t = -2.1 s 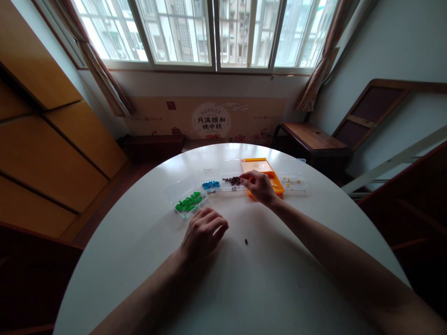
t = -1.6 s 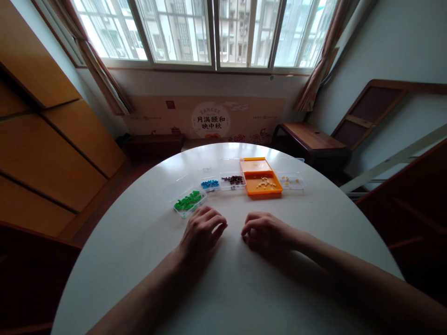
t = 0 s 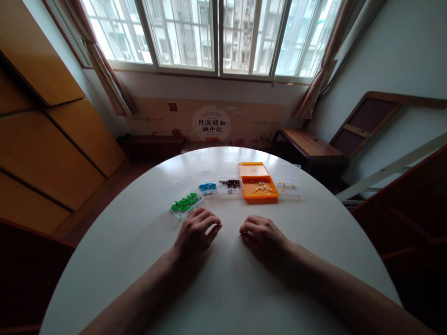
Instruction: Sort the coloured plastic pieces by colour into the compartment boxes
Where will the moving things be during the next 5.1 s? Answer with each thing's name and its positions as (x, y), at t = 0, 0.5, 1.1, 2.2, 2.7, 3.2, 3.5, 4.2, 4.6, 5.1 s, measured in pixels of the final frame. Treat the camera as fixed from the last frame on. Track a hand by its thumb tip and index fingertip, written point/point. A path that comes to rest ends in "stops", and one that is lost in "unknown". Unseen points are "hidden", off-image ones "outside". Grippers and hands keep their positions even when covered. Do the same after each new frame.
clear plastic box for green pieces: (185, 202) (185, 202) (183, 199) (178, 196) (178, 196) (178, 196) (178, 196) (182, 196) (179, 198) (177, 198)
orange plastic box: (258, 184) (258, 184) (258, 184) (258, 180) (260, 188) (260, 191) (256, 192) (287, 174) (285, 176) (296, 181)
left hand: (220, 224)/(220, 228) (195, 205)/(173, 173) (191, 216)/(184, 203) (211, 192)/(210, 183) (227, 188)/(222, 156) (229, 194)/(229, 184) (228, 198)/(228, 187) (186, 198)/(184, 186) (183, 205)/(175, 189) (181, 206)/(174, 191)
right hand: (246, 233)/(243, 236) (271, 187)/(277, 164) (281, 198)/(281, 183) (266, 166)/(269, 151) (266, 209)/(260, 201) (266, 213)/(260, 201) (257, 209)/(254, 185) (285, 186)/(282, 165) (273, 187)/(275, 162) (229, 192)/(229, 173)

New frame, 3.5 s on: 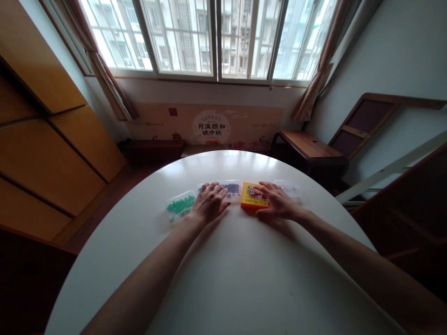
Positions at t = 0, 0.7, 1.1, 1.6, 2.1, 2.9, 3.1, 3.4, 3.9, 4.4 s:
clear plastic box for green pieces: (180, 206) (184, 203) (181, 204) (179, 204) (182, 205) (192, 200) (244, 187) (308, 167) (303, 176) (303, 176)
small clear plastic box for blue pieces: (201, 190) (201, 190) (201, 190) (201, 190) (201, 190) (248, 224) (255, 231) (264, 232) (306, 170) (310, 169)
clear plastic box for brown pieces: (231, 190) (228, 191) (228, 191) (232, 188) (286, 176) (304, 178) stops
orange plastic box: (256, 196) (286, 179) (284, 181) (296, 186) stops
bunch of blue plastic pieces: (207, 192) (207, 192) (207, 192) (207, 192) (207, 192) (244, 223) (251, 231) (259, 232) (303, 169) (310, 170)
bunch of green plastic pieces: (180, 206) (183, 204) (180, 205) (178, 205) (180, 206) (192, 201) (242, 188) (306, 168) (303, 173) (301, 177)
left hand: (228, 203)/(229, 192) (187, 204)/(185, 192) (185, 211)/(177, 195) (182, 211)/(176, 197) (184, 211)/(177, 196) (188, 213)/(188, 193) (235, 198)/(240, 179) (296, 177)/(300, 163) (237, 201)/(236, 191) (155, 198)/(171, 196)
right hand: (257, 213)/(254, 190) (285, 190)/(281, 169) (273, 191)/(274, 167) (229, 197)/(229, 178) (280, 181)/(289, 166) (254, 234)/(245, 215) (266, 243)/(254, 223) (273, 244)/(260, 223) (306, 181)/(308, 167) (331, 170)/(335, 159)

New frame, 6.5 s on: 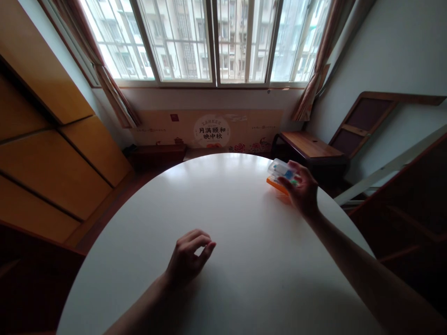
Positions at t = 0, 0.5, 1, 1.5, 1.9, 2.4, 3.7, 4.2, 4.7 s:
small clear plastic box for blue pieces: (281, 171) (226, 216) (225, 218) (226, 224) (217, 230) (224, 211) (214, 203) (214, 202) (164, 189)
bunch of blue plastic pieces: (284, 173) (228, 217) (226, 220) (227, 226) (219, 230) (225, 213) (216, 211) (217, 213) (212, 207)
left hand: (212, 244)/(210, 251) (221, 219)/(223, 212) (223, 227)/(226, 215) (224, 234)/(228, 224) (210, 206)/(212, 219) (224, 220)/(216, 202) (211, 217)/(217, 208) (209, 217)/(213, 207) (171, 194)/(159, 191)
right hand: (278, 179)/(287, 165) (226, 229)/(225, 209) (226, 233)/(228, 207) (226, 237)/(228, 211) (223, 242)/(223, 211) (229, 224)/(233, 200) (219, 200)/(217, 200) (219, 201)/(217, 199) (216, 199)/(213, 205)

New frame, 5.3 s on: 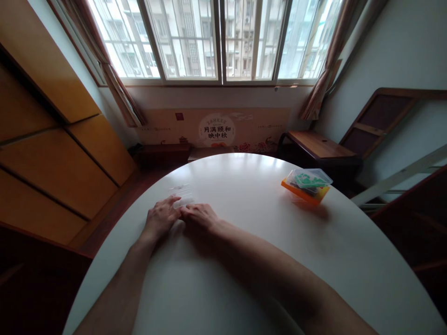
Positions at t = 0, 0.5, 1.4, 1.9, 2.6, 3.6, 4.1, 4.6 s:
clear plastic box for green pieces: (309, 179) (309, 179) (309, 179) (293, 191) (240, 236) (250, 237) (233, 248) (246, 220)
bunch of green plastic pieces: (309, 181) (309, 181) (309, 181) (292, 192) (240, 238) (252, 242) (232, 246) (246, 221)
left hand: (179, 208)/(179, 199) (180, 207)/(179, 199) (182, 205)/(180, 195) (218, 223)/(213, 205) (241, 252)/(245, 228) (245, 251)/(251, 239) (219, 212)/(220, 220) (239, 227)/(233, 211)
right hand: (184, 218)/(184, 219) (182, 223)/(180, 219) (307, 191)/(311, 160) (287, 207)/(288, 176) (245, 259)/(245, 207) (248, 262)/(245, 217) (245, 281)/(243, 211) (251, 240)/(261, 202)

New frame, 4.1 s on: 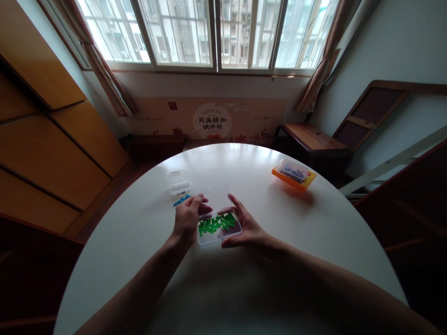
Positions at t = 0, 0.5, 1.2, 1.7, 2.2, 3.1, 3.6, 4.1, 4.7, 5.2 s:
clear plastic box for green pieces: (219, 226) (232, 202) (218, 197) (227, 202) (232, 200) (164, 177) (166, 179) (168, 179) (197, 181) (193, 179)
bunch of green plastic pieces: (217, 223) (232, 201) (220, 199) (231, 199) hidden hidden hidden (199, 194) stops
left hand: (204, 192)/(205, 201) (221, 204)/(218, 193) (226, 211)/(211, 184) (225, 211)/(226, 188) (224, 212)/(232, 195) (184, 187)/(147, 172) (185, 187)/(149, 173) (186, 187)/(153, 175) (183, 190)/(165, 181) (185, 193)/(171, 182)
right hand: (224, 248)/(228, 192) (232, 216)/(246, 185) (230, 188)/(221, 190) (224, 186)/(223, 189) unknown

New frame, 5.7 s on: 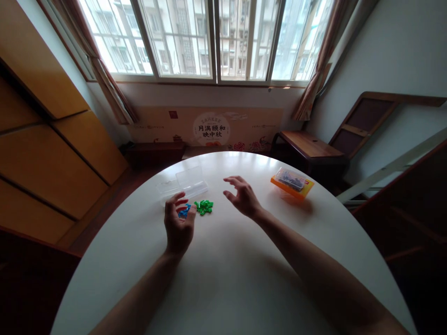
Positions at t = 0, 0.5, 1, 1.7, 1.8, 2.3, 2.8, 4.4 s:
clear plastic box for brown pieces: (292, 181) (287, 179) (230, 217) (233, 225) (233, 225) (228, 229) (224, 224) (229, 215)
left hand: (194, 206)/(183, 195) (204, 213)/(202, 201) (225, 233)/(222, 210) (227, 234)/(230, 218) (227, 235)/(231, 218) (217, 218)/(219, 217) (206, 205)/(210, 205) (225, 228)/(227, 212)
right hand: (226, 191)/(223, 180) (285, 187)/(293, 170) (235, 233)/(232, 200) (233, 241)/(234, 200) (232, 242)/(234, 201) (228, 249)/(231, 203) (227, 241)/(238, 196) (224, 197)/(223, 203)

